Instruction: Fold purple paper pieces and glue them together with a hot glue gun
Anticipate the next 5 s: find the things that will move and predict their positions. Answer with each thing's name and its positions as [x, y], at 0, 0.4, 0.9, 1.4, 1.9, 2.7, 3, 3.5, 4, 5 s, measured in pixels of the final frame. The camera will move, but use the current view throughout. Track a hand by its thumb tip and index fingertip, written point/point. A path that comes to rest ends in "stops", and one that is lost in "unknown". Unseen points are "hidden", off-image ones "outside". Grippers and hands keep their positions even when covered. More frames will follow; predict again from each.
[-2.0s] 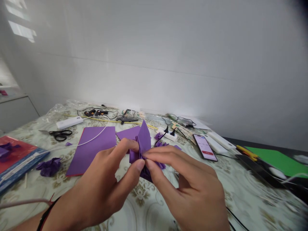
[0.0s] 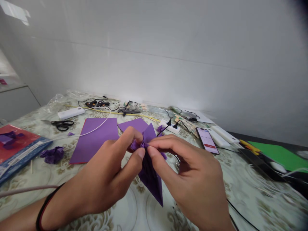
purple pleated origami piece: [147, 163] [147, 164] [146, 159] [145, 164] [144, 168] [143, 166] [143, 164] [143, 163] [142, 166] [144, 173]
left hand: [141, 148]/[144, 149] [142, 148]/[143, 150] [135, 147]/[149, 142] [134, 149]/[144, 157] [135, 152]/[141, 160] [136, 156]/[138, 165] [132, 157]/[135, 172] [132, 170]/[139, 183] [133, 171]/[142, 185] [131, 165]/[139, 173]
right hand: [153, 145]/[146, 153] [152, 145]/[147, 153] [158, 146]/[151, 150] [159, 151]/[150, 157] [157, 154]/[150, 160] [154, 155]/[146, 166] [151, 161]/[143, 169] [154, 166]/[144, 179] [156, 167]/[148, 179] [154, 164]/[147, 172]

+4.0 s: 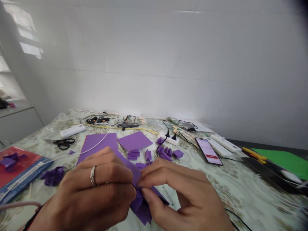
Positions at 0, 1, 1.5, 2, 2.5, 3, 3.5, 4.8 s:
purple pleated origami piece: [137, 182] [137, 189] [133, 173] [133, 173] [136, 182] [135, 176] [137, 178] [131, 176]
left hand: [129, 188]/[135, 200] [126, 181]/[132, 188] [125, 177]/[129, 191] [127, 178]/[128, 191] [126, 178]/[131, 189] [121, 173]/[128, 184] [125, 177]/[131, 186] [121, 160]/[123, 168]
right hand: [149, 182]/[141, 194] [148, 179]/[139, 188] [147, 178]/[141, 189] [146, 176]/[141, 184] [145, 173]/[138, 181] [151, 174]/[142, 183] [150, 179]/[143, 187] [149, 184]/[140, 189]

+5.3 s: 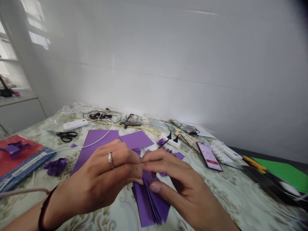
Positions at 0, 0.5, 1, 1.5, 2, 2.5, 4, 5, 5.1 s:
purple pleated origami piece: [148, 196] [146, 201] [139, 217] [136, 224] [147, 198] [150, 185] [147, 197] [138, 224] [138, 224]
left hand: [135, 166]/[139, 177] [139, 174]/[142, 186] [152, 200]/[147, 213] [152, 210]/[146, 225] [146, 196]/[145, 207] [149, 201]/[148, 215] [145, 200]/[145, 212] [152, 213]/[147, 229] [153, 214]/[147, 230]
right hand: [145, 182]/[137, 172] [147, 192]/[144, 181] [143, 224]/[149, 204] [140, 215]/[148, 219] [157, 190]/[154, 211] [168, 187]/[159, 209] [154, 198]/[150, 217] [147, 205]/[151, 223] [145, 206]/[153, 225]

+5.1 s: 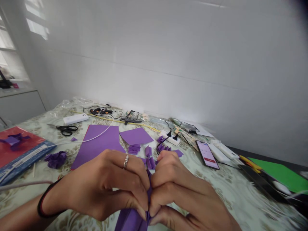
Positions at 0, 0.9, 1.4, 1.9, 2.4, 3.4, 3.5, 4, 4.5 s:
purple pleated origami piece: [140, 217] [142, 216] [151, 187] [153, 179] [154, 171] [146, 217] [146, 217] [145, 215] [145, 207]
right hand: [147, 200]/[154, 218] [152, 200]/[154, 212] [158, 187]/[159, 208] unknown

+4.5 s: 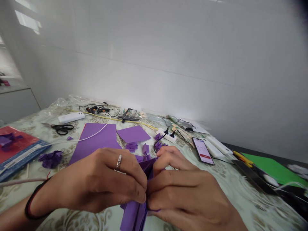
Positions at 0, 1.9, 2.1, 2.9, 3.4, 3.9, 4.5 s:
purple pleated origami piece: [140, 206] [149, 157] [150, 159] [137, 189] [139, 173] [143, 169] [136, 182]
right hand: [143, 202]/[152, 216] [153, 168]/[149, 185] [154, 169]/[149, 185] [145, 173]/[141, 187] [154, 169]/[150, 186] [158, 167]/[147, 181] [152, 169]/[146, 182]

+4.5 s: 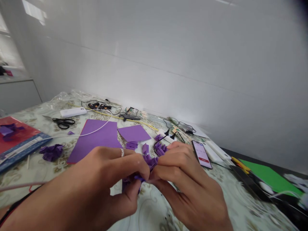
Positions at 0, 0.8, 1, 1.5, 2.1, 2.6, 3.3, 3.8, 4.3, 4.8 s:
purple pleated origami piece: [140, 178] [153, 167] [156, 169] [155, 166] [149, 176] [149, 183] [156, 179] [149, 187] [151, 192] [148, 183]
left hand: [142, 182]/[155, 181] [131, 180]/[147, 178] [135, 180]/[152, 184] unknown
right hand: [156, 167]/[150, 179] [167, 165]/[156, 181] [168, 167]/[156, 183] [167, 165]/[156, 183] [171, 169]/[158, 188] [166, 167]/[160, 190] [161, 174]/[169, 190] [157, 177]/[162, 192] [160, 176]/[164, 199] [161, 173]/[165, 188]

